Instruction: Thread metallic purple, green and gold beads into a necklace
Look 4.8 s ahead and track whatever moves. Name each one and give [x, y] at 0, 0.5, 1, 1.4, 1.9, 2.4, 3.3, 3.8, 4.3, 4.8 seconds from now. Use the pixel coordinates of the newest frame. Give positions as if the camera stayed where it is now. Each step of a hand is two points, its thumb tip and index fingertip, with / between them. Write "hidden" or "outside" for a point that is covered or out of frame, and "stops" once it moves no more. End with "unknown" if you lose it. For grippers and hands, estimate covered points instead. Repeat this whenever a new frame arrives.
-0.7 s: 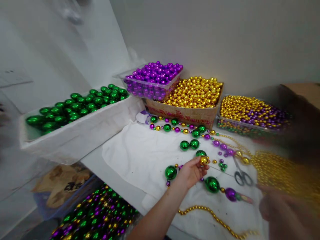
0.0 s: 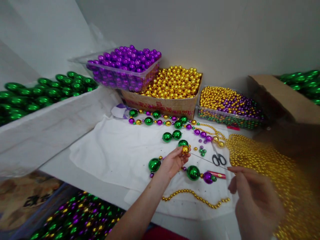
large gold bead: [186, 150] [189, 151] [193, 152] [194, 152] [188, 150] [186, 153] [186, 153] [192, 155] [204, 177] [227, 185]
long beading needle: [210, 162] [203, 162] [217, 167] [214, 163] [207, 160] [202, 162] [197, 161] [200, 163] [193, 149] [235, 156]
left hand: [183, 149]/[185, 148] [186, 152]/[188, 146] [194, 155]/[190, 143] [196, 157]/[192, 145] [185, 149]/[189, 148] [183, 149]/[189, 153] [182, 149]/[189, 152] [186, 150]/[192, 152] [198, 150]/[210, 156] [201, 155]/[203, 154]
right hand: [239, 176]/[238, 179] [218, 179]/[216, 176] [241, 187]/[240, 187] [241, 179]/[236, 181] [228, 174]/[228, 172] [214, 175]/[212, 166] [204, 173]/[201, 164] [206, 174]/[203, 168] [205, 175]/[203, 166] [241, 168]/[236, 166]

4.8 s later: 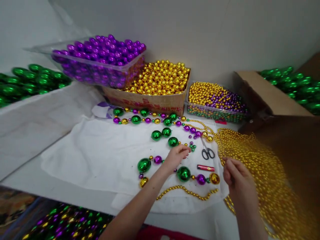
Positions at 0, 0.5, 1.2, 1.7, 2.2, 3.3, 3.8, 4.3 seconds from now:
long beading needle: [222, 151] [219, 151] [222, 154] [221, 156] [229, 153] hidden hidden hidden
small purple bead: hidden hidden [172, 144] [169, 146] [172, 147] [126, 152] [125, 156] [141, 163]
left hand: [189, 151]/[191, 150] [190, 142]/[194, 141] [171, 140]/[173, 139] [169, 146]/[171, 142] [171, 148]/[174, 144] [125, 153]/[127, 147] [124, 155]/[127, 155] [140, 164]/[142, 164]
right hand: [226, 162]/[222, 160] [227, 168]/[222, 163] [228, 166]/[225, 162] [227, 170]/[226, 165] [232, 167]/[230, 163] unknown

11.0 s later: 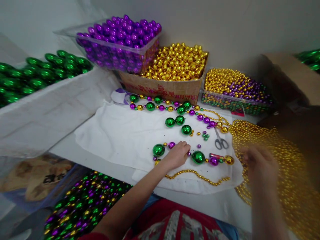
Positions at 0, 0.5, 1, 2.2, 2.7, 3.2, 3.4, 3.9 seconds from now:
partly strung bead necklace: [186, 153] [187, 152] [186, 152] [160, 143] [161, 144] [163, 149] [165, 149] [166, 146]
left hand: [187, 153]/[189, 154] [189, 153]/[189, 156] [186, 151]/[188, 154] [160, 136]/[163, 139] [161, 138]/[162, 143] [171, 141]/[177, 136] [173, 143]/[177, 138] [168, 145]/[167, 149]
right hand: [251, 148]/[251, 146] [247, 150]/[248, 149] [241, 150]/[241, 150] [174, 146]/[172, 143] [174, 141]/[174, 144] [174, 144]/[173, 145] [173, 144]/[173, 145] [213, 147]/[205, 147]

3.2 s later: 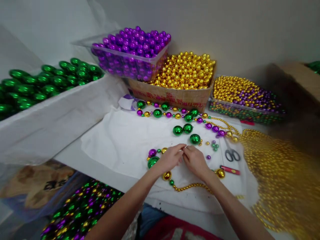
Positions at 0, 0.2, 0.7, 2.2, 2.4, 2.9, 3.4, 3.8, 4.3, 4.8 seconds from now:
partly strung bead necklace: [173, 160] [175, 160] [176, 157] [159, 156] [156, 154] [150, 152] [152, 154] [162, 166] [166, 166] [159, 155]
left hand: [182, 152]/[187, 147] [184, 153]/[187, 148] [179, 156]/[177, 160] [157, 150]/[156, 155] [154, 148]/[153, 152] [151, 144]/[150, 148] [152, 146]/[152, 150] [167, 152]/[170, 142] [173, 160]/[170, 163] [157, 148]/[154, 151]
right hand: [184, 154]/[183, 155] [183, 155]/[183, 156] [226, 159]/[217, 158] [181, 162]/[179, 158] [179, 163]/[176, 154] [215, 174]/[208, 162] [169, 160]/[166, 151] [174, 159]/[174, 160] [182, 164]/[180, 161] [191, 164]/[187, 158]

